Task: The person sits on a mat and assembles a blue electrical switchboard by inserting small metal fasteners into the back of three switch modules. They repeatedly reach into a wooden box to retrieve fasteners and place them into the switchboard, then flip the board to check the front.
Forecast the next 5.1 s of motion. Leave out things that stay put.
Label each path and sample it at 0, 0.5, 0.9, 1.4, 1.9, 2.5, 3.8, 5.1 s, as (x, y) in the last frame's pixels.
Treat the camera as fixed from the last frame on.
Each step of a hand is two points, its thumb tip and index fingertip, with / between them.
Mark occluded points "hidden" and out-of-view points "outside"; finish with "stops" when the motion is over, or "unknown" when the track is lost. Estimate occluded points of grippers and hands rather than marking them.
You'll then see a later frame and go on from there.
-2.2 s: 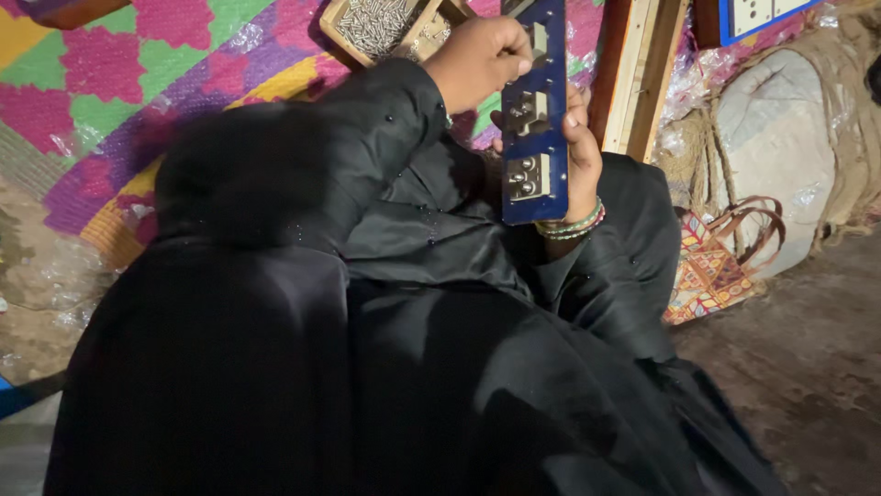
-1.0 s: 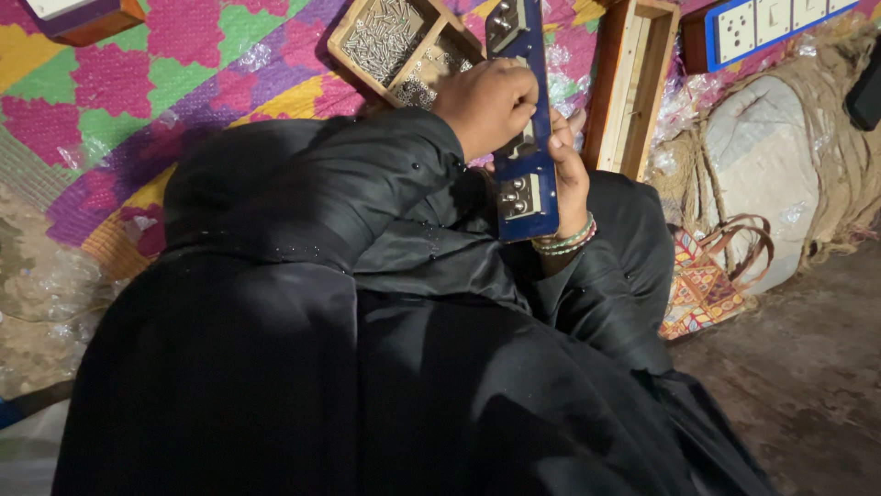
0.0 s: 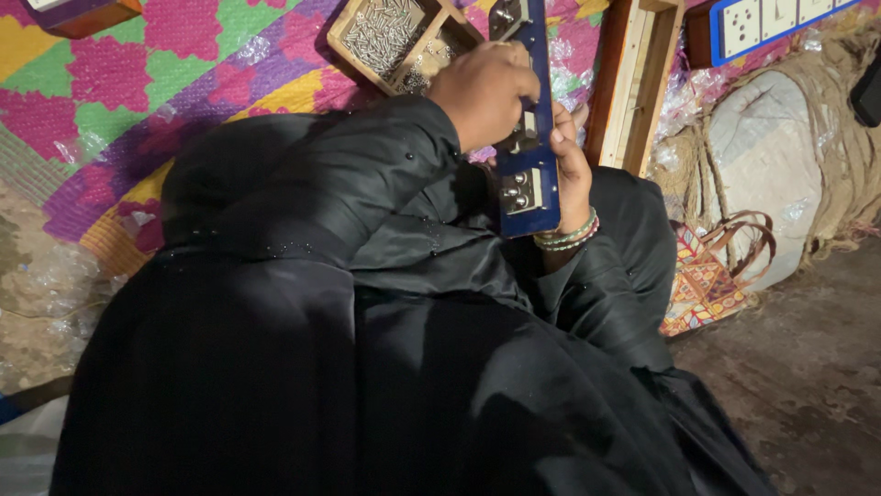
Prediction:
blue electrical switchboard: (527, 112) (526, 113) (524, 108) (529, 102) (531, 106) (549, 96) (548, 78) (557, 77)
left hand: (513, 92)/(533, 96) (522, 99)/(534, 106) (491, 63)/(498, 55) (439, 95)/(434, 91) (436, 95)/(431, 90) (495, 85)/(492, 81) (515, 69)/(512, 70) (522, 72)/(515, 77)
right hand: (554, 135)/(541, 100) (556, 135)/(540, 98) (554, 134)/(541, 99) (549, 128)/(542, 102) (559, 126)/(547, 97) (588, 124)/(564, 89) (606, 124)/(537, 85) (617, 123)/(546, 99)

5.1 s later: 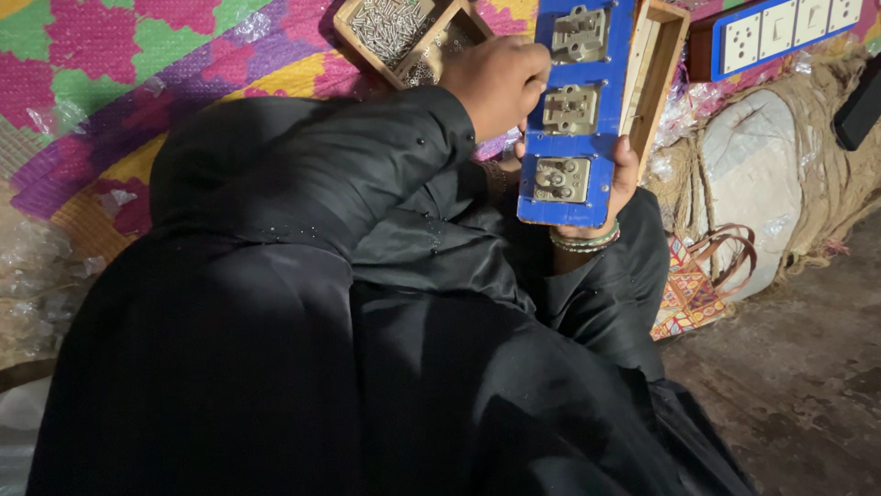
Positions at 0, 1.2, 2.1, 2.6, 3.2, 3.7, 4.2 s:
left hand: (542, 78)/(535, 82) (542, 91)/(543, 86) (541, 92)/(548, 93) (534, 88)/(549, 72) stops

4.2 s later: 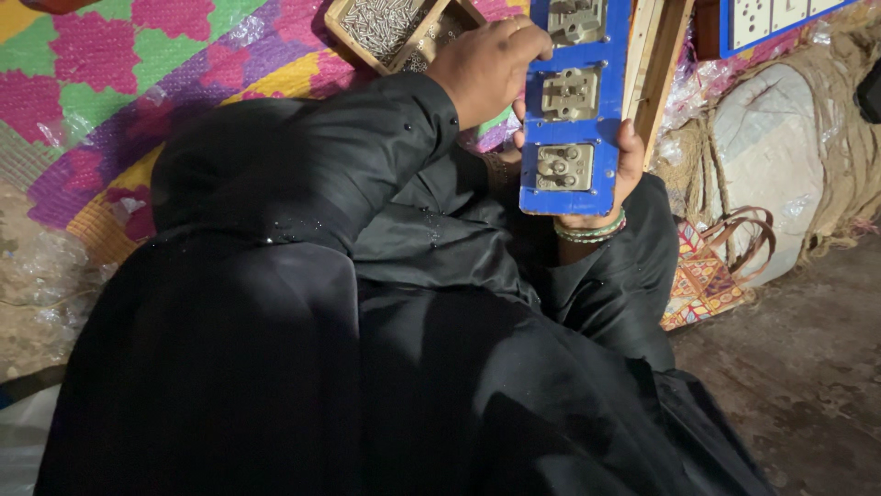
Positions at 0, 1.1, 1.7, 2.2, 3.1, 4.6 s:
blue electrical switchboard: (575, 72) (540, 72) (532, 62) (530, 62) (644, 94) (604, 80)
left hand: (533, 69)/(545, 49) (540, 80)/(556, 37) (523, 64)/(550, 7) (526, 64)/(547, 15) (481, 79)/(481, 59) (494, 122)/(490, 102)
right hand: (633, 126)/(559, 91) (513, 149)/(568, 72) (502, 153)/(571, 81) (502, 151)/(552, 86) (602, 130)/(667, 77) (572, 125)/(629, 68)

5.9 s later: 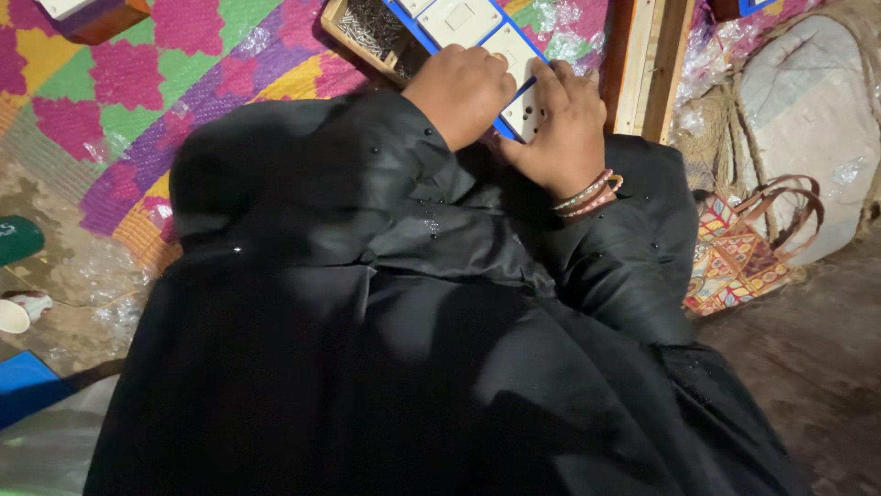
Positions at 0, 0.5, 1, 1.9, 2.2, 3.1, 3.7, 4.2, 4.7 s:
blue electrical switchboard: (468, 34) (518, 29) (520, 25) (510, 41) (526, 49) (512, 52) (517, 52) stops
left hand: (494, 100)/(495, 94) (495, 85)/(505, 68) (507, 67)/(511, 53) (490, 36)/(476, 39) (433, 52)/(432, 52) (471, 40)/(474, 27) (521, 67)/(517, 63) (528, 57)/(521, 55) (524, 60)/(525, 62)
right hand: (501, 140)/(538, 64) (519, 116)/(560, 56) (505, 115)/(547, 70) (523, 106)/(529, 69) (549, 87)/(550, 65) (550, 85)/(533, 61) (557, 83)/(536, 59) stops

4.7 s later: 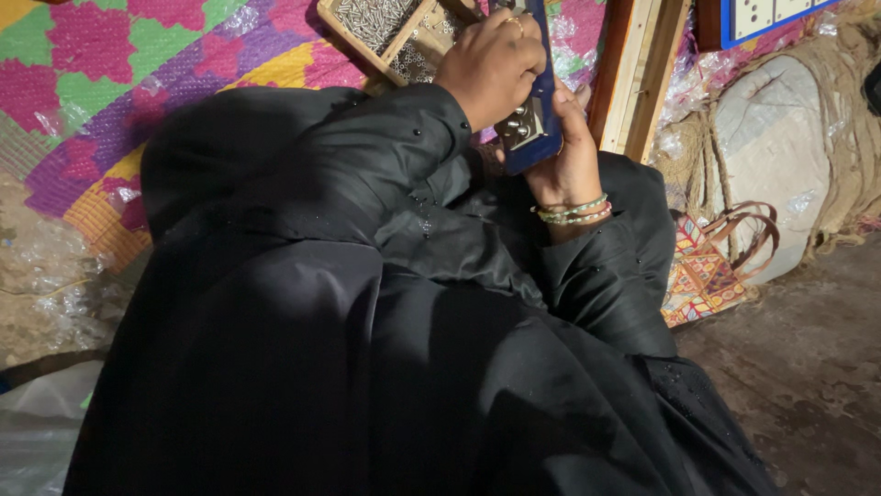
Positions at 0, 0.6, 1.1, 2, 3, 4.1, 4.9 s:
blue electrical switchboard: (527, 59) (528, 59) (527, 58) (526, 58) (529, 52) (528, 52) (544, 46)
left hand: (530, 69)/(531, 70) (525, 61)/(529, 62) (519, 58)/(533, 55) (437, 67)/(437, 64) (454, 66)/(452, 64) (448, 56)/(448, 56) (516, 78)/(513, 74)
right hand: (566, 91)/(543, 70) (564, 91)/(542, 66) (567, 88)/(542, 64) (571, 89)/(548, 60) (588, 86)/(543, 71) (589, 87)/(541, 71) (608, 89)/(557, 70)

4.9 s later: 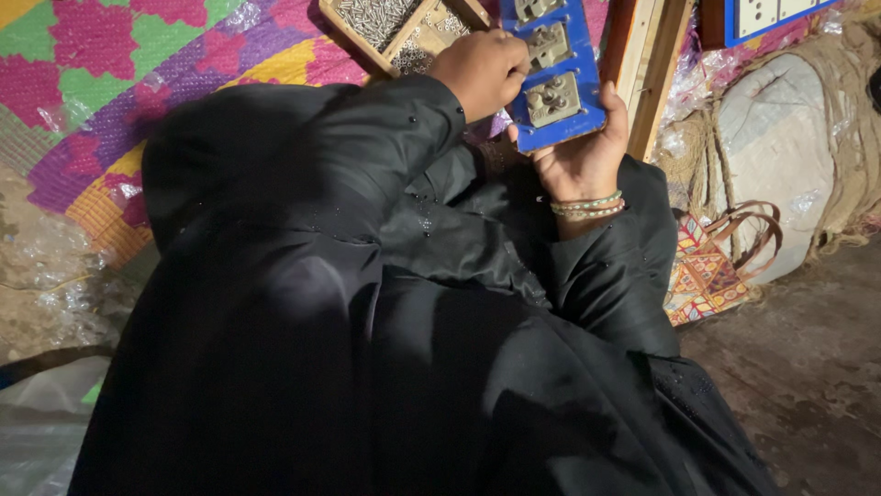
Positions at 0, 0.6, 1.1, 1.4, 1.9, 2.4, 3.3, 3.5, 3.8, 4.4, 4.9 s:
blue electrical switchboard: (549, 41) (559, 35) (566, 33) (571, 32) (567, 34) (568, 32) (564, 32) (564, 33) (564, 34) (538, 42) (525, 49)
left hand: (520, 74)/(517, 70) (529, 58)/(523, 53) (535, 65)/(533, 54) (536, 66)/(534, 62) (532, 60)/(531, 53) (527, 55)/(527, 42) (531, 59)/(526, 44) (528, 56)/(525, 43) (532, 63)/(520, 47) (440, 57)/(438, 52) (442, 66)/(439, 61)
right hand: (613, 86)/(562, 66) (626, 88)/(571, 59) (632, 91)/(583, 57) (634, 92)/(587, 57) (632, 94)/(584, 60) (634, 92)/(584, 57) (631, 90)/(579, 57) (631, 89)/(576, 57) (632, 86)/(570, 57) (602, 83)/(566, 47) (581, 89)/(556, 50)

